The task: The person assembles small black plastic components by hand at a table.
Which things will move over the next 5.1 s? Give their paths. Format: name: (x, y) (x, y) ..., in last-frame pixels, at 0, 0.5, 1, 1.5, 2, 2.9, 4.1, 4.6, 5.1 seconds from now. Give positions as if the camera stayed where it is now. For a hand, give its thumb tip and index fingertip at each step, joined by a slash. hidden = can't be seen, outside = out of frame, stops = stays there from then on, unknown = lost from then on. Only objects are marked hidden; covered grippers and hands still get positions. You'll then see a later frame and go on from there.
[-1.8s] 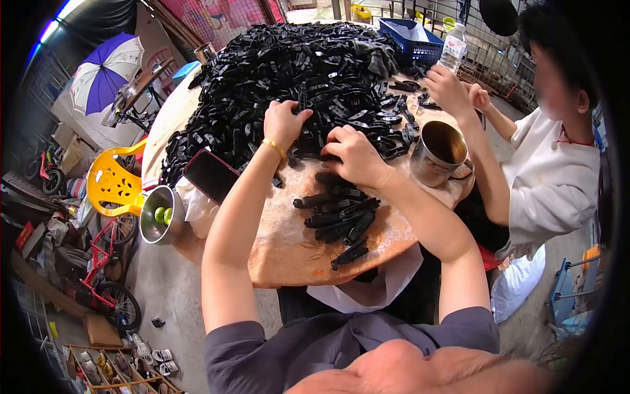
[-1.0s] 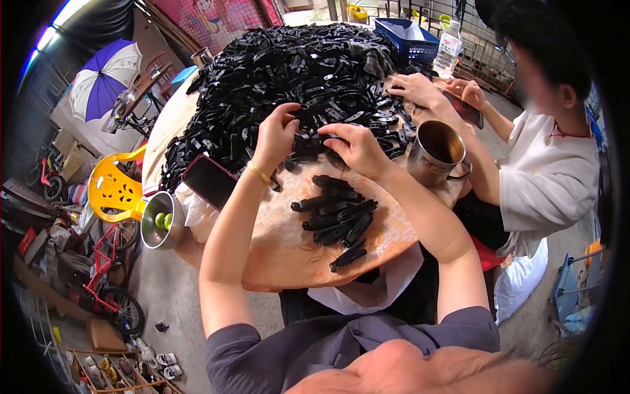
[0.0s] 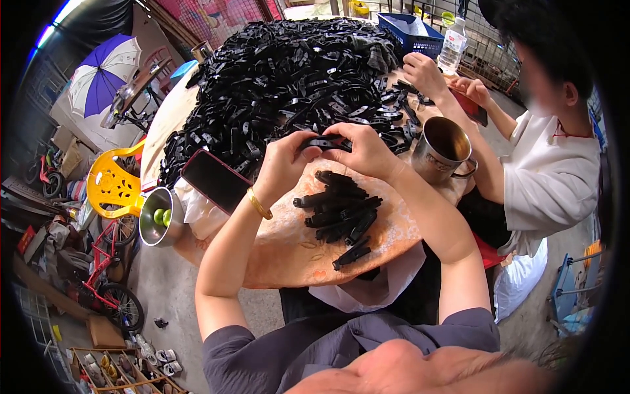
black plastic clip: hidden hidden hidden (320, 147) (315, 149) (318, 153) (322, 253) stops
black plastic clip: hidden hidden hidden hidden hidden hidden (342, 128) (332, 129) (313, 150)
left hand: (317, 151)/(314, 137) (330, 183)/(330, 177) (292, 112)/(290, 107) (305, 143)/(314, 145) (298, 139)/(309, 136) (314, 163)/(320, 142) (280, 100)/(272, 87) (281, 109)/(284, 104) (306, 139)/(310, 146)
right hand: (326, 155)/(326, 134) (332, 153)/(342, 144) (335, 150)/(326, 137) (323, 154)/(320, 140) (320, 149)/(319, 137) (322, 166)/(317, 149) (346, 133)/(344, 124) (333, 136)/(324, 118) (320, 150)/(320, 135)

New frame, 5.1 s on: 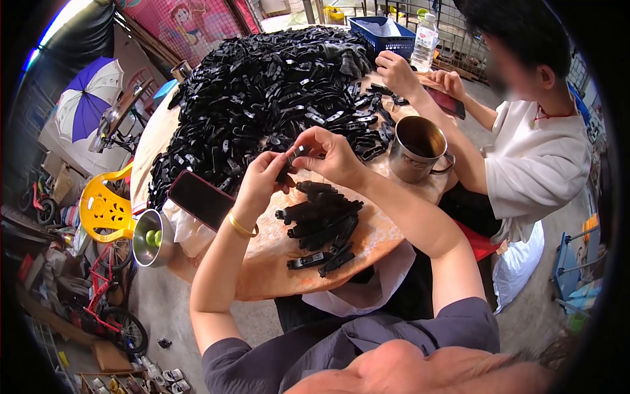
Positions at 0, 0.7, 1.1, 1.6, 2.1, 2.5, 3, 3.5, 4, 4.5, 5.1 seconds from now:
black plastic clip: hidden hidden hidden hidden hidden (311, 146) (293, 160) (290, 160) (293, 165) (321, 192) hidden
left hand: (283, 152)/(288, 159) (289, 164)/(285, 149) (290, 172)/(287, 156) (301, 176)/(303, 173) (266, 152)/(263, 134) (251, 187)/(260, 179) (290, 169)/(283, 162) (290, 166)/(291, 153) (294, 174)/(290, 150) (316, 204)/(321, 181) (299, 166)/(293, 143)
right hand: (297, 162)/(295, 148) (297, 156)/(301, 142) (303, 169)/(299, 150) (325, 165)/(330, 153) (314, 150)/(313, 140) (315, 151)/(307, 138) (305, 164)/(294, 152) (298, 168)/(291, 156) (301, 175)/(295, 156) (346, 116)/(347, 100) (297, 162)/(289, 147)

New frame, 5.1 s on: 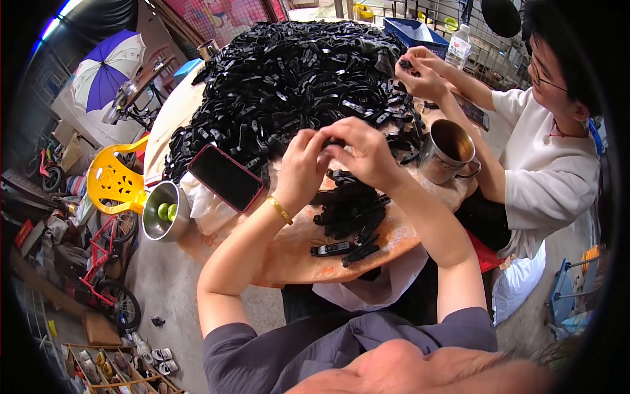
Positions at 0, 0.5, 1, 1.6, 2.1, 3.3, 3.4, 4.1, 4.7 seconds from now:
black plastic clip: (330, 144) (308, 147) (325, 148) (322, 148) hidden hidden hidden hidden hidden
black plastic clip: hidden hidden hidden hidden hidden (298, 143) (299, 144) (322, 151) (322, 148)
left hand: (330, 153)/(328, 129) (309, 149)/(310, 139) (321, 156)/(324, 140) (322, 156)/(320, 133) (328, 177)/(334, 175) (304, 142)/(307, 140) (305, 143)/(310, 142) (309, 153)/(316, 147) (311, 151)/(315, 141)
right hand: (331, 148)/(327, 132) (363, 162)/(368, 155) (333, 147)/(327, 139) (333, 161)/(331, 142) (343, 141)/(340, 135) (330, 145)/(331, 136) (331, 144)/(330, 132) (337, 142)/(324, 139) (330, 153)/(319, 135)

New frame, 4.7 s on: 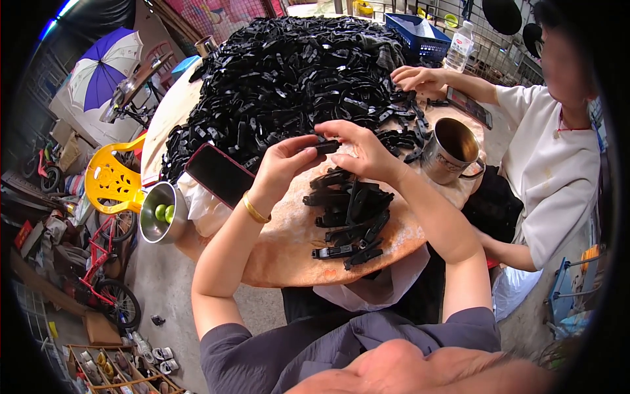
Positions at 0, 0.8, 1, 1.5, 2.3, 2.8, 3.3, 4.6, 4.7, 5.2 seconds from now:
left hand: (313, 150)/(316, 139) (322, 148)/(327, 143) (315, 138)/(318, 131) (315, 126)/(310, 120) (319, 144)/(328, 140) (325, 154)/(323, 124) (339, 176)/(343, 150) (316, 145)/(326, 137) (318, 146)/(327, 137) (331, 158)/(334, 136)
right hand: (333, 152)/(321, 134) (348, 135)/(351, 126) (348, 139)/(353, 132) (353, 118)/(349, 106) (331, 151)/(323, 133) (334, 154)/(330, 139) (333, 145)/(336, 135) (334, 152)/(329, 138) (332, 153)/(328, 138) (346, 128)/(338, 123)

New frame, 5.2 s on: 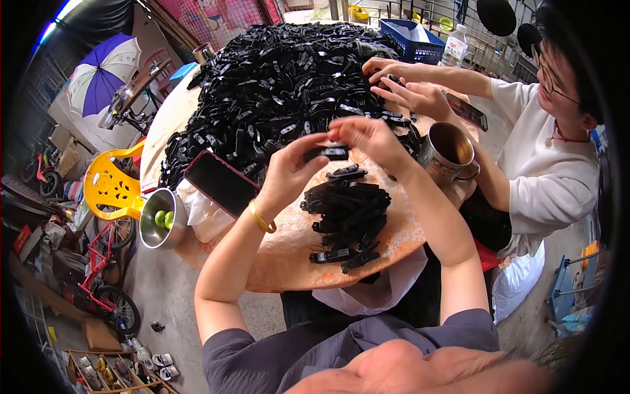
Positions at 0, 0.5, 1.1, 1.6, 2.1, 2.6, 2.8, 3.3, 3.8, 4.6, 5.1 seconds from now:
small pile of black plastic clips: (348, 214) (348, 214) (348, 214) (348, 214) (348, 214) (348, 214) (348, 214) (354, 237) (354, 244) (336, 228) (363, 269)
white bag: (370, 288) (370, 288) (370, 288) (370, 288) (370, 288) (370, 288) (370, 288) (366, 285) (353, 293) (360, 285) (348, 290)
black plastic clip: hidden hidden (328, 154) (317, 148) (322, 146) (336, 161) stops
black plastic clip: hidden hidden hidden hidden hidden hidden hidden hidden (374, 218) (378, 213) (400, 217)
left hand: (327, 164)/(330, 142) (326, 158)/(331, 154) (320, 162)/(319, 149) (320, 158)/(315, 143) (321, 155)/(320, 136) (327, 164)/(320, 139) (378, 302)/(384, 289) (376, 315)/(380, 309) (377, 315)/(378, 312) (374, 312)/(378, 310) (385, 306)/(387, 302)
right hand: (342, 134)/(334, 129) (358, 138)/(360, 131) (331, 161)/(329, 146) (326, 155)/(324, 144) (330, 161)/(325, 141) (349, 167)/(344, 158) (338, 178)/(332, 154) (350, 217)/(350, 190) (380, 263)/(391, 240) (322, 260)/(315, 221) (360, 294)/(350, 278)

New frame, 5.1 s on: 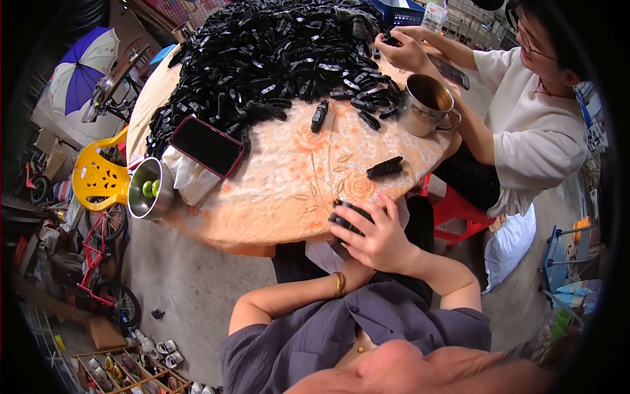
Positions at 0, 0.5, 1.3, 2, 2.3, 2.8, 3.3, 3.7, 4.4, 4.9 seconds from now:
white bag: (340, 251) (361, 244) (358, 242) (360, 235) (358, 242) (354, 246) (353, 248) (359, 253) (359, 253) hidden
black plastic clip: (320, 115) (320, 115) (320, 115) (320, 123) (324, 148) hidden hidden hidden hidden hidden
left hand: (377, 265)/(380, 261) (369, 274)/(372, 273) (368, 273)/(370, 271) (372, 263)/(370, 259) (341, 220)/(340, 206) (336, 216)/(336, 195) (306, 265)/(309, 237) (199, 165)/(211, 153) (261, 81)/(247, 70) (238, 69)/(229, 58)
right hand: (350, 248)/(338, 230) (390, 238)/(391, 231) (383, 242)/(384, 235) (321, 134)/(314, 116) (325, 162)/(325, 147) (355, 240)/(354, 224) (361, 278)/(362, 269) (346, 240)/(331, 225) (268, 69)/(275, 54) (298, 35)/(315, 25)

